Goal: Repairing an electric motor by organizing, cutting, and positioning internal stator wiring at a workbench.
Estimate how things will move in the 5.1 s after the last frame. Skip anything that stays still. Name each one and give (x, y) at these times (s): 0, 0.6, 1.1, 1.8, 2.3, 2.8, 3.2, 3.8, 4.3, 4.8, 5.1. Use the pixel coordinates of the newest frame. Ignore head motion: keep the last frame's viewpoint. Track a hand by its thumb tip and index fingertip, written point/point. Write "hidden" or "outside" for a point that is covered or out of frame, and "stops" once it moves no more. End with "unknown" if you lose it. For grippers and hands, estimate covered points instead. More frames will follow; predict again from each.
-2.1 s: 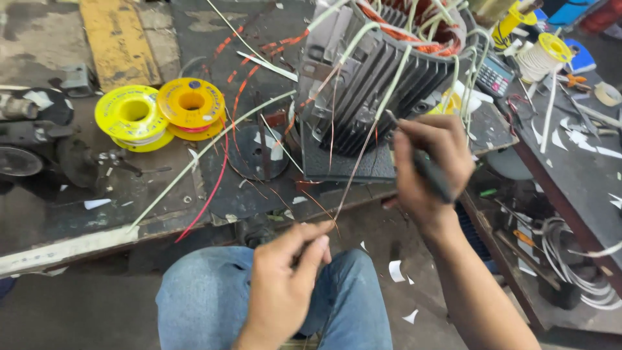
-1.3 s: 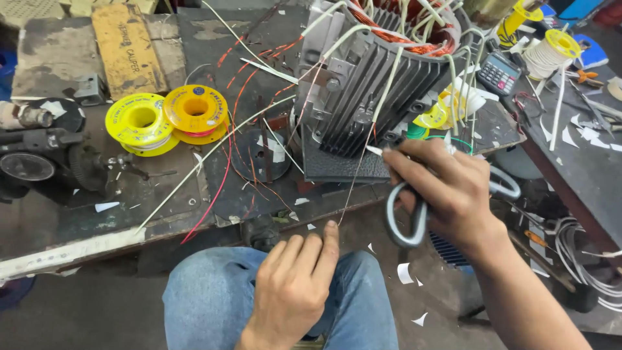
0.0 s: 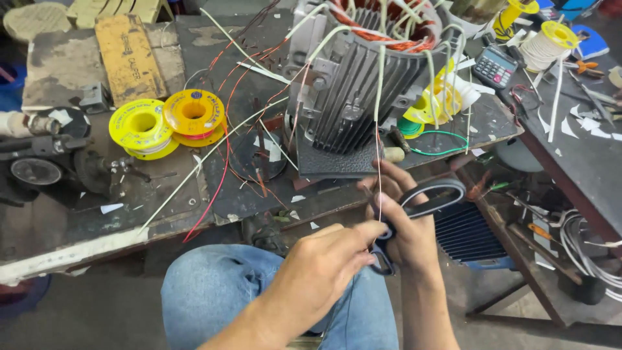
black and grey handled scissors: (400, 212) (451, 236) hidden hidden (466, 219) (363, 172) (359, 194) (387, 183) (388, 160) (389, 150) (390, 125)
scraped copper lead wire with white sleeve: (378, 175) (372, 178) hidden hidden (316, 161) (325, 168) (322, 160) (334, 163) (332, 161) (325, 163) (305, 153)
left hand: (375, 262)/(383, 232) (366, 246)/(360, 240) (350, 246)/(334, 242) (409, 191)/(369, 204) (286, 173)/(290, 201) (284, 214)/(299, 232) (270, 213)/(288, 228) (299, 226)/(312, 232) (297, 220)/(309, 236) (276, 217)/(290, 234) (267, 211)/(253, 202)
right hand: (379, 198)/(377, 163) (415, 226)/(415, 209) unknown

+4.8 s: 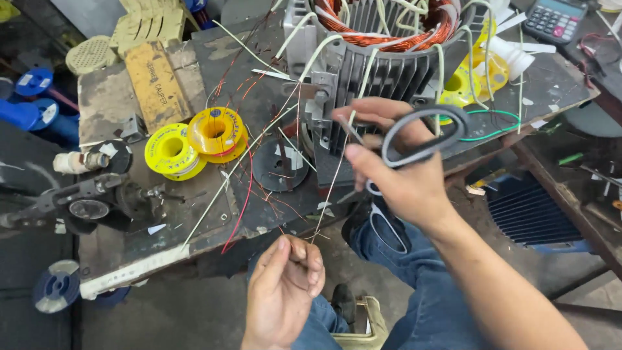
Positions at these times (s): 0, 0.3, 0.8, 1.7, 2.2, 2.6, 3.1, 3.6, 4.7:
black and grey handled scissors: (394, 170) (394, 140) (399, 138) (378, 192) (380, 185) (387, 177) (382, 191) (385, 189) (389, 161)
scraped copper lead wire with white sleeve: (333, 180) (299, 184) (293, 169) (323, 187) (321, 186) (321, 182) (322, 184) (322, 185) (299, 146)
left hand: (286, 241)/(301, 259) (265, 251)/(250, 242) (241, 208)/(234, 189) (303, 253)/(317, 243) (300, 259)/(318, 250) (302, 260)/(316, 249) (305, 263)/(320, 251) (289, 257)/(299, 236) (266, 191)/(243, 156)
right hand: (347, 151)/(356, 109) (339, 140)/(335, 128) (342, 143)/(338, 130) (353, 142)/(350, 145) (354, 149)/(354, 146) (348, 151)/(349, 149) (346, 160)/(346, 154) (350, 158)/(348, 156) (349, 152)/(345, 127)

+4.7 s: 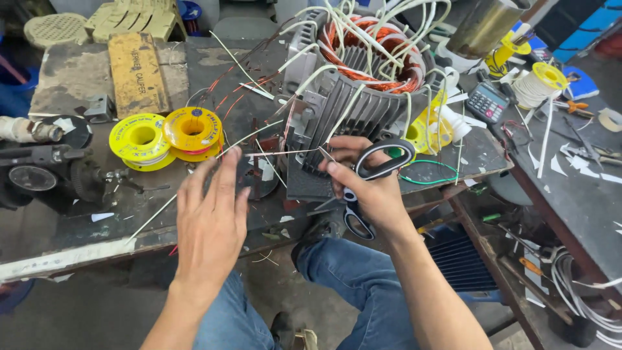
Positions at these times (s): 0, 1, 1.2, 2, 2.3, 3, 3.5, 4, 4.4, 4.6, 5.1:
black and grey handled scissors: (362, 180) (346, 204) (353, 197) (385, 181) (376, 176) (380, 176) (335, 222) (338, 208) (366, 187) (369, 180) (374, 179)
scraped copper lead wire with white sleeve: (287, 153) (312, 188) (312, 188) (311, 186) (307, 182) (303, 177) (306, 179) (305, 179) (310, 188) (331, 198) (318, 179)
long copper lead wire with white sleeve: (288, 128) (288, 128) (288, 128) (288, 128) (288, 128) (288, 128) (294, 167) (297, 173) (286, 171) (314, 175) (303, 168)
left hand: (246, 189)/(234, 151) (256, 237)/(290, 228) (252, 238)/(287, 227) (267, 246)/(246, 192) (278, 217)/(278, 207) (265, 225)/(269, 203) (274, 232)/(291, 227) (276, 235)/(292, 229) (290, 263)/(293, 233) (350, 309)/(368, 279) (311, 253)/(317, 222)
right hand: (330, 166)/(328, 145) (336, 166)/(337, 159) (342, 158)/(343, 157) (354, 150)/(359, 145) (333, 163)/(343, 132) (336, 171)/(344, 155) (330, 194)/(325, 180) (326, 167)/(329, 163) (331, 167)/(365, 126) (332, 163)/(346, 137) (340, 166)/(346, 142)

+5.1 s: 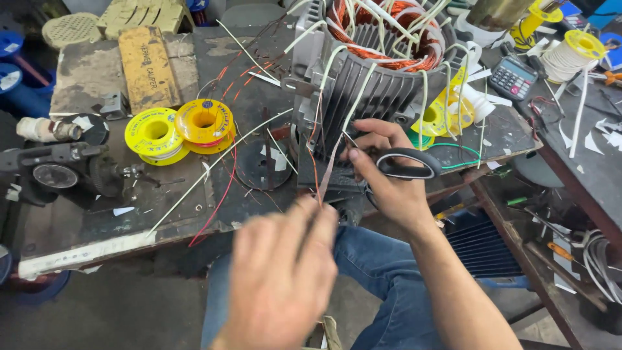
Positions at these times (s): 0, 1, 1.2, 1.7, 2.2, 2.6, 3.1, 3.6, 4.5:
black and grey handled scissors: (389, 165) (423, 185) (343, 213) (348, 208) (348, 207) (366, 187) (393, 185) (432, 169) (376, 184)
scraped copper lead wire with white sleeve: (329, 167) (328, 161) (329, 164) (322, 166) (323, 165) (329, 167) (368, 176) (367, 181) (316, 164)
long copper lead wire with white sleeve: (313, 156) (306, 153) (311, 154) (303, 159) (304, 158) (308, 162) (334, 159) (301, 140) hidden
left hand: (324, 244)/(329, 212) (309, 204)/(310, 198) (307, 205)/(314, 203) (304, 206)/(314, 205) (305, 206)/(310, 206) (309, 214)/(315, 204) (391, 281)/(397, 254) (346, 204)/(350, 185) (306, 226)/(316, 217)
right hand: (353, 153)/(358, 128) (376, 154)/(385, 153) (338, 176)/(336, 171) (339, 162)/(339, 158) (340, 163)/(337, 159) (355, 141)/(355, 141) (347, 162)/(367, 129) (388, 163)/(398, 134) (342, 167)/(342, 150)

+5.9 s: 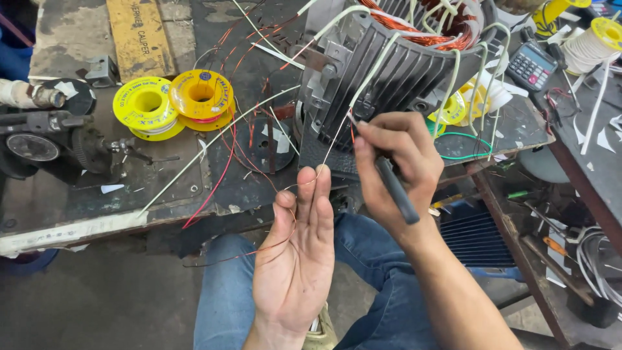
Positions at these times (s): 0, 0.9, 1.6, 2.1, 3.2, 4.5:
black and grey handled scissors: (391, 180) (413, 192) (387, 238) (449, 187) (373, 174) (416, 156)
scraped copper lead wire with white sleeve: (334, 141) (360, 145) (364, 174) (351, 129) (340, 135) (351, 132)
left hand: (279, 206)/(282, 201) (315, 169)/(326, 158) (354, 150)/(377, 158) (332, 157)/(345, 144) (318, 167)/(335, 157) (328, 161)/(336, 164)
right hand: (360, 134)/(361, 132) (370, 184)/(352, 152) (339, 244)/(333, 245) (396, 178)/(399, 155) (358, 130)/(351, 123) (383, 130)/(383, 121)

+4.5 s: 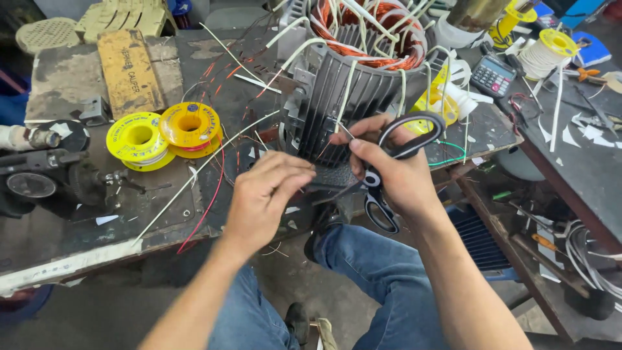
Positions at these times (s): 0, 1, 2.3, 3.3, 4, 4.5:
black and grey handled scissors: (384, 163) (352, 177) (366, 157) (415, 220) (340, 193) (345, 197)
scraped copper lead wire with white sleeve: (326, 148) (315, 154) (317, 163) (325, 153) (307, 153) (314, 157)
left hand: (306, 175)/(315, 177) (285, 181)/(311, 186) (307, 223)/(270, 204) (308, 191)/(326, 180) (296, 195)/(314, 181) (300, 195)/(320, 183)
right hand: (353, 144)/(352, 135) (333, 140)/(333, 135) (333, 134)/(326, 117) (362, 174)/(367, 169) (324, 151)/(324, 147) (336, 160)/(332, 153)

